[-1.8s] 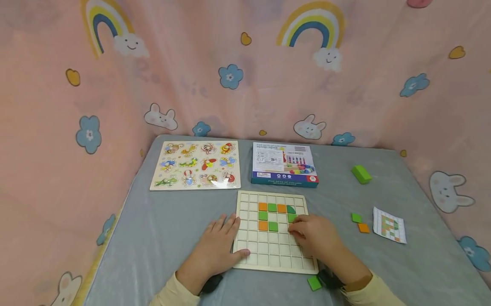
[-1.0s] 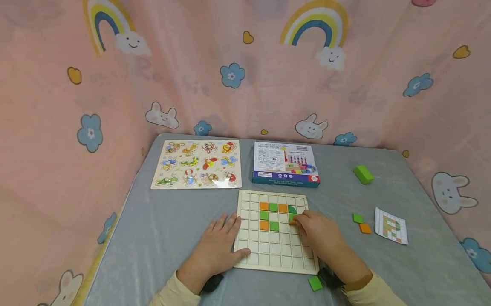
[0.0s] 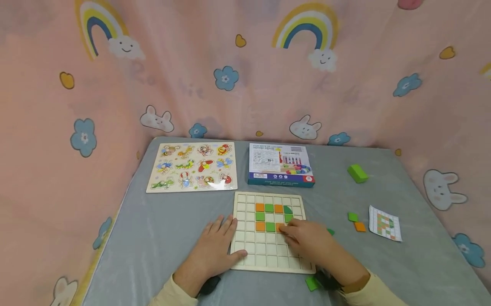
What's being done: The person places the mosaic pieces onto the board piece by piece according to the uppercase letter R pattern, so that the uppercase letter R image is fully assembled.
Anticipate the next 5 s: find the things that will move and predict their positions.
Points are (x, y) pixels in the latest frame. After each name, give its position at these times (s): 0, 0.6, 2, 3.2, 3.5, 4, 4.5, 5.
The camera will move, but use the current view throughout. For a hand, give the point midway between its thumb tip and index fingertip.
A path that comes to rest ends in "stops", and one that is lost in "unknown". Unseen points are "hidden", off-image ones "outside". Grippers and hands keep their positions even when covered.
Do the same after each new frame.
dark green quarter-circle tile: (331, 231) (331, 231) (315, 234) (294, 233) (293, 232) stops
right hand: (287, 233) (353, 222) (317, 235) (297, 233) (298, 232) (294, 237) (294, 230) (294, 231)

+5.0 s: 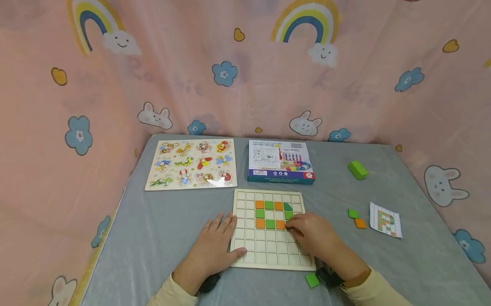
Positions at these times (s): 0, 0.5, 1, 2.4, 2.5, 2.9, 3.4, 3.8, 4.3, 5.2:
green square tile: (353, 213) (353, 213) (353, 213) hidden hidden (344, 224) (319, 227) (278, 236) (259, 234) (260, 234)
right hand: (294, 229) (294, 229) (297, 230) (339, 216) unknown

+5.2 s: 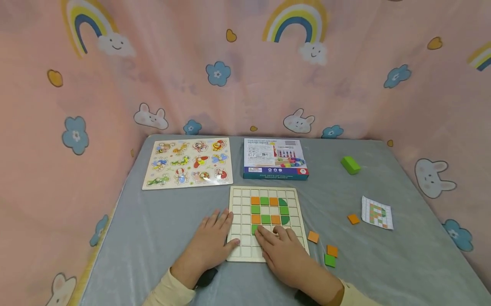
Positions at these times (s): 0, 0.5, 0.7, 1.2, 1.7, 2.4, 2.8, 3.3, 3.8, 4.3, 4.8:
orange square tile: (354, 219) (354, 219) (354, 219) (338, 221) (323, 223) (265, 229) stops
orange square tile: (313, 237) (313, 237) (313, 237) (313, 237) (313, 237) (313, 237) (313, 237) (313, 236) (291, 236) (257, 241) (257, 239)
right hand: (264, 242) (278, 232) (317, 217) (354, 223) (329, 224) (273, 234) (279, 235) (317, 240) (297, 238) (266, 245) (276, 244)

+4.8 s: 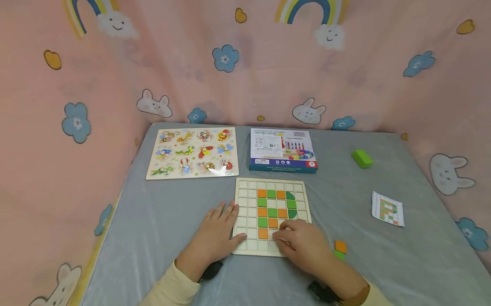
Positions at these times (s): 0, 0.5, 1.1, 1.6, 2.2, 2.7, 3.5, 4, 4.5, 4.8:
green square tile: (339, 255) (339, 255) (338, 257) (317, 247) (285, 236) stops
green square tile: (314, 267) (314, 267) (314, 267) (314, 267) (314, 267) (314, 267) (314, 267) (314, 267) (305, 267) (289, 258)
right hand: (282, 238) (336, 245) (340, 258) (321, 247) (290, 239) (289, 239) (348, 251) (326, 268) (310, 268) (295, 261)

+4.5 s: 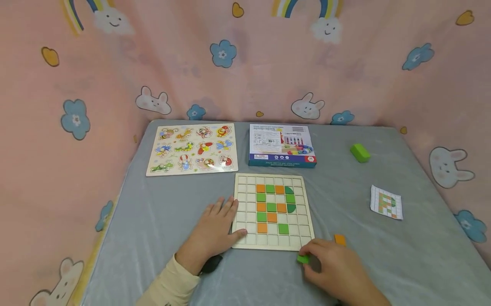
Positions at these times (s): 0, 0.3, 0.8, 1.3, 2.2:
green square tile: (304, 259) (288, 251) (261, 240) stops
right hand: (309, 260) (294, 253) (271, 244) (271, 244) (343, 239)

